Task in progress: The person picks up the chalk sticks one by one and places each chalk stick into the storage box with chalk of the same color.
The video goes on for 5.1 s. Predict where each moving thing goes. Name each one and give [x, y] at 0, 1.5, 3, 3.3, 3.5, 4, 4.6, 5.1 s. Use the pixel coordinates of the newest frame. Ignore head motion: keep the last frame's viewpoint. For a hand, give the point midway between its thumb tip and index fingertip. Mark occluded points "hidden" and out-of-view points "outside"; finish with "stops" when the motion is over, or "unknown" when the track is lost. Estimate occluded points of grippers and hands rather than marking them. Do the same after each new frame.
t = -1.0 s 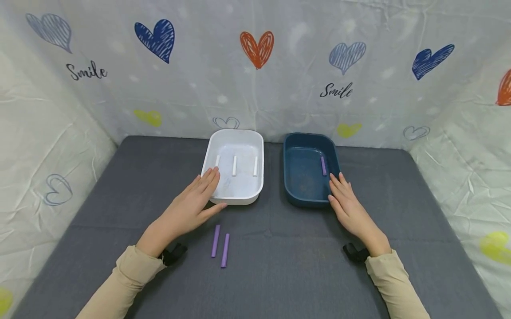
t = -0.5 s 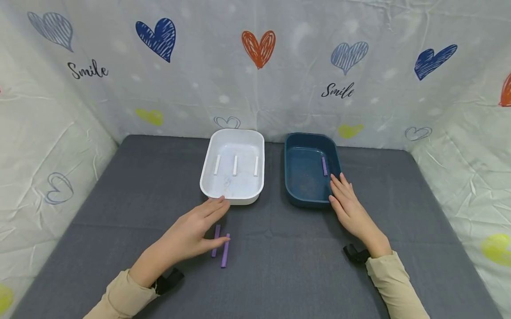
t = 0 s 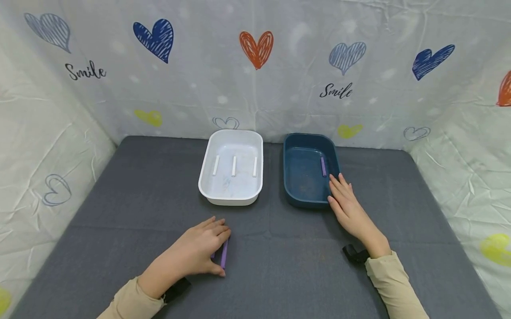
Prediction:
purple chalk stick: [224, 253] [248, 256] [290, 221] [296, 207] [298, 202] [305, 182] [311, 166] [309, 160]
left hand: [214, 249] [238, 250] [280, 209] [286, 198] [288, 194] [292, 178] [296, 172] [297, 162]

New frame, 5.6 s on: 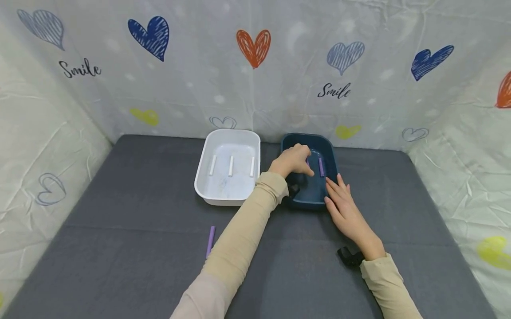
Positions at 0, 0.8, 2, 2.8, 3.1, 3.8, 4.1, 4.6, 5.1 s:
left hand: [295, 164] [293, 173] [296, 164] [284, 164] [275, 165] [247, 175] [231, 183] [210, 202] [192, 220]

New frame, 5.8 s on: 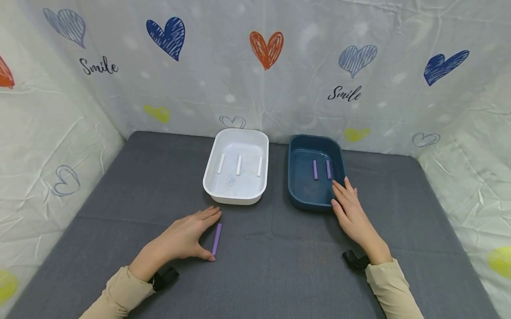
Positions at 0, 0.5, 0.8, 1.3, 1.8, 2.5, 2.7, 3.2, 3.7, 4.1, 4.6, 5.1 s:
purple chalk stick: [216, 239] [217, 239] [218, 237] [220, 238] [228, 236] [240, 234] [242, 234] [248, 232] [256, 231] [260, 228] [263, 228] [265, 226]
left hand: [205, 233] [206, 234] [207, 233] [209, 233] [216, 230] [228, 229] [230, 228] [236, 227] [243, 225] [247, 223] [250, 223] [252, 221]

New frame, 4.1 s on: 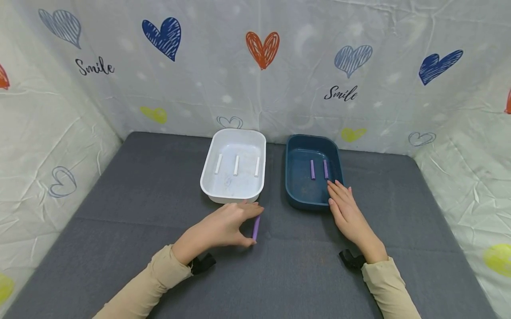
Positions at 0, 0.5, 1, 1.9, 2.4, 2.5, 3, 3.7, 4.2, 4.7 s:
purple chalk stick: [256, 228] [259, 227] [261, 225] [267, 218] [273, 207] [275, 204] [285, 195] [294, 176] [302, 168] [303, 165]
left hand: [245, 223] [247, 222] [249, 221] [254, 214] [261, 204] [263, 202] [272, 192] [281, 175] [289, 169] [290, 165]

